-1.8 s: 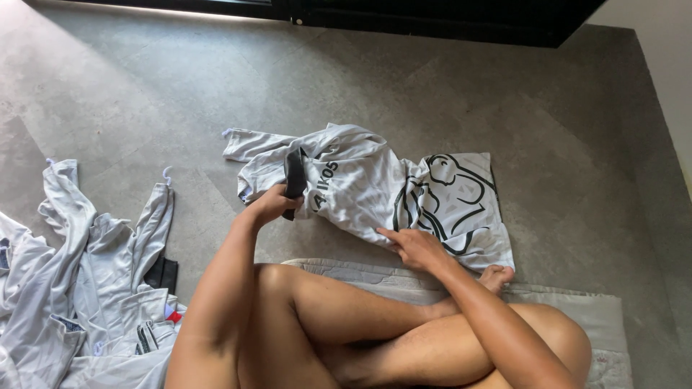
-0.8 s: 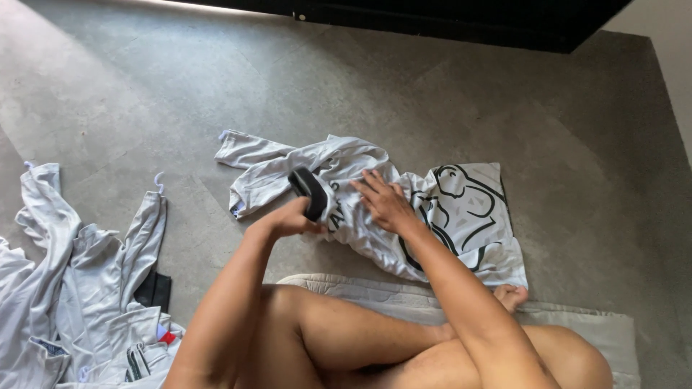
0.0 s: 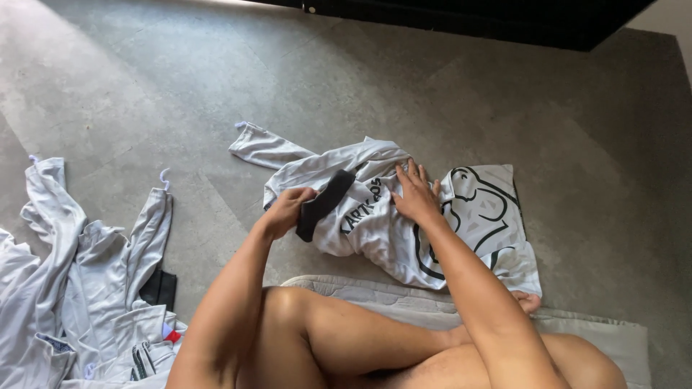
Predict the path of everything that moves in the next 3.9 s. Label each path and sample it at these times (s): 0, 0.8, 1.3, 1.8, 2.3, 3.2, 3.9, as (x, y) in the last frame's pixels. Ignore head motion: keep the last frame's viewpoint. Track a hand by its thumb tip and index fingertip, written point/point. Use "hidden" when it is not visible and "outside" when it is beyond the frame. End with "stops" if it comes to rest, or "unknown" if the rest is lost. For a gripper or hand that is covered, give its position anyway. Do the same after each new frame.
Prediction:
white long-sleeved shirt with black collar and line-art print: (398, 216) (404, 215) (408, 215) (411, 213) (403, 216) (412, 223) (407, 218)
left hand: (313, 190)/(319, 197) (338, 210)/(344, 176) (341, 193)/(349, 181) (327, 268)/(325, 261) (318, 211)/(315, 202) (346, 203)/(337, 188) (319, 200)/(309, 192)
right hand: (393, 193)/(398, 166) (388, 207)/(376, 183) (387, 209)/(381, 186) (406, 185)/(411, 157) (413, 218)/(411, 183) (514, 291)/(514, 288) (519, 282)/(536, 264)

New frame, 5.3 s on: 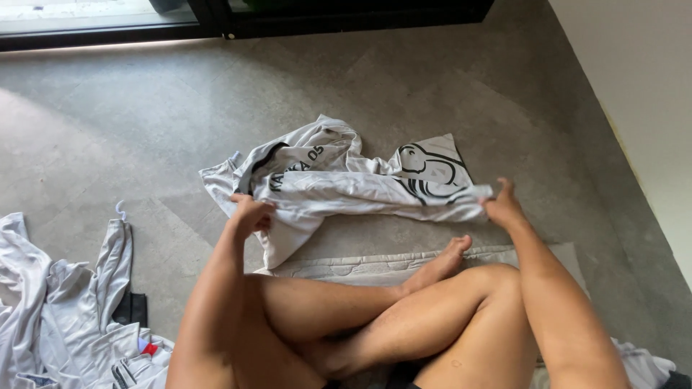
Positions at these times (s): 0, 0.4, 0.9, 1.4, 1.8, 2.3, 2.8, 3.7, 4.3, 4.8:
white long-sleeved shirt with black collar and line-art print: (346, 182) (347, 187) (348, 183) (349, 184) (350, 186) (350, 193) (354, 194) (363, 175) (363, 176) (351, 176)
left hand: (274, 206)/(237, 199) (267, 218)/(251, 195) (267, 231)/(264, 196) (268, 226)/(254, 190) (263, 224)/(264, 188) (260, 257)/(268, 230) (277, 218)/(279, 214) (313, 143)/(305, 124) (320, 165)/(316, 149) (306, 182)/(293, 162)
right hand: (483, 199)/(501, 179) (464, 230)/(482, 194) (469, 230)/(485, 190) (477, 210)/(493, 175) (480, 207)/(499, 176) (492, 243)/(497, 213) (485, 208)/(495, 185) (434, 162)/(441, 148) (442, 168)/(445, 154) (422, 188)/(418, 160)

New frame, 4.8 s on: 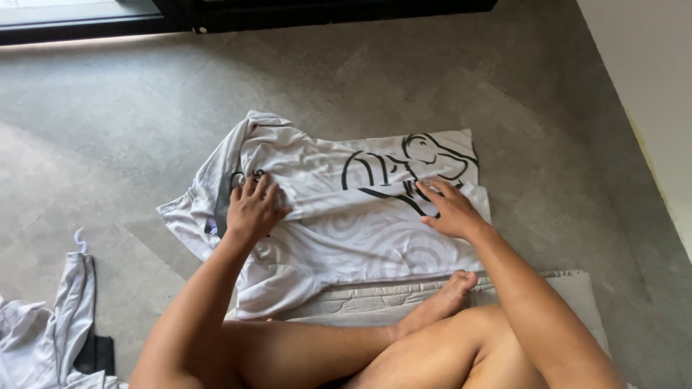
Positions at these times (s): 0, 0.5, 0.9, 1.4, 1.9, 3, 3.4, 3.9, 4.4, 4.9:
white long-sleeved shirt with black collar and line-art print: (341, 203) (330, 202) (327, 204) (323, 216) (327, 222) (329, 217) stops
left hand: (289, 210)/(274, 186) (287, 279)/(280, 255) (279, 284)/(278, 272) (276, 308)/(271, 284) (262, 278)/(250, 273) (211, 250)/(204, 246) (221, 267)/(216, 251) (224, 249)/(214, 241) (230, 245)/(218, 243) (232, 252)/(223, 244)
right hand: (421, 219)/(418, 185) (416, 237)/(418, 229) (420, 276)/(419, 263) (430, 259)/(429, 253) (446, 278)/(441, 264) (443, 243)/(452, 225) (449, 242)/(460, 228) (450, 242)/(461, 228) (451, 239)/(461, 226) (451, 237)/(461, 225)

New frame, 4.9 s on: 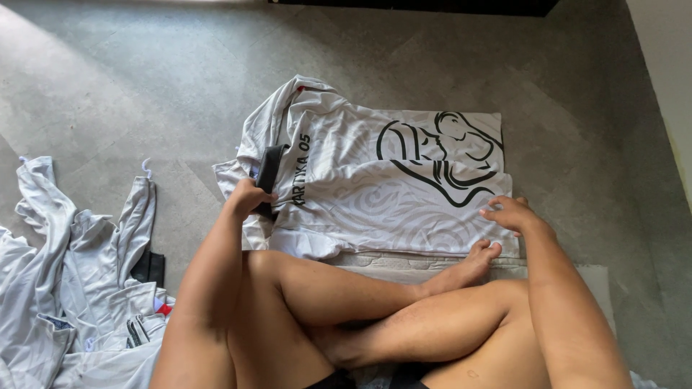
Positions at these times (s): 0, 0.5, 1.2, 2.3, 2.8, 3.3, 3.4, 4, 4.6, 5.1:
left hand: (277, 198)/(268, 191) (283, 181)/(275, 184) (285, 185)/(275, 183) (278, 181)/(263, 169) (270, 208)/(255, 195) (260, 203)/(248, 189) (256, 197)/(244, 186) (317, 258)/(305, 251) (315, 230)/(314, 223) (304, 239)/(296, 237)
right hand: (481, 211)/(491, 204) (482, 211)/(491, 205) (483, 212)/(491, 205) (484, 210)/(492, 205) (489, 223)/(518, 202) (498, 247)/(508, 241) (502, 231)/(510, 229) (522, 238)/(537, 220) (524, 219)/(526, 213) (531, 216)/(524, 204)

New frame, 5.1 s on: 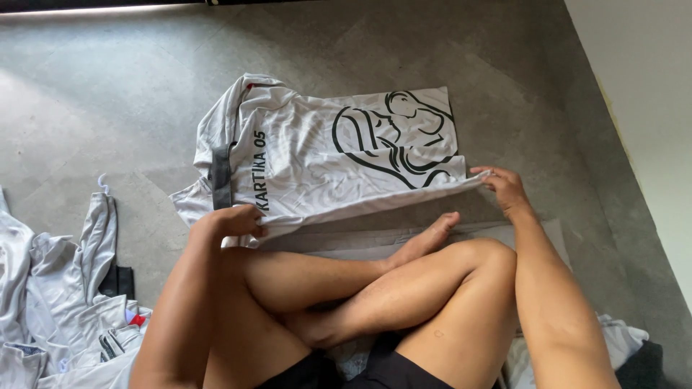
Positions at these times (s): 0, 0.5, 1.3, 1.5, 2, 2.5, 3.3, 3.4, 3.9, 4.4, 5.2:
left hand: (267, 231)/(260, 231) (258, 253)/(251, 239) (251, 203)/(220, 175) (246, 217)/(215, 195) (241, 212)/(233, 215) (224, 160)/(193, 145) (233, 178)/(234, 191) (233, 177)/(234, 191) (236, 203)/(228, 205) (227, 184)/(226, 188) (237, 206)/(230, 194)
right hand: (482, 179)/(474, 169) (468, 201)/(468, 201) (462, 194)/(458, 183) (460, 197)/(456, 189) (457, 195)/(453, 188) (457, 196)/(454, 187) (455, 195)/(453, 188) (455, 195)/(453, 187) (455, 191)/(454, 184) (463, 180)/(461, 172) (471, 184)/(470, 166)

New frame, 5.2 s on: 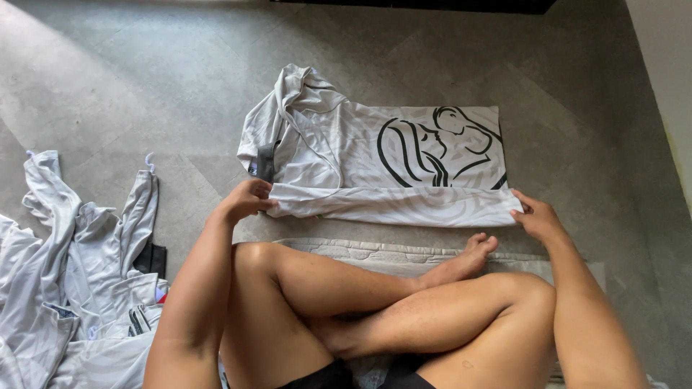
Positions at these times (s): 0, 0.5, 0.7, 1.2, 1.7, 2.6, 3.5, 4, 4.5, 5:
left hand: (276, 203)/(270, 190) (267, 193)/(267, 189) (268, 187)/(266, 184) (274, 212)/(270, 194) (266, 213)/(264, 205) (267, 215)/(263, 210) (270, 223)/(265, 216) stops
right hand: (513, 213)/(514, 195) (515, 214)/(509, 208) (516, 214)/(509, 209) (516, 216)/(510, 210) (510, 219)/(509, 213) (518, 226)/(520, 227) (515, 232)/(520, 233) (511, 234)/(517, 233) (510, 223)/(516, 222) (511, 233)/(516, 232)

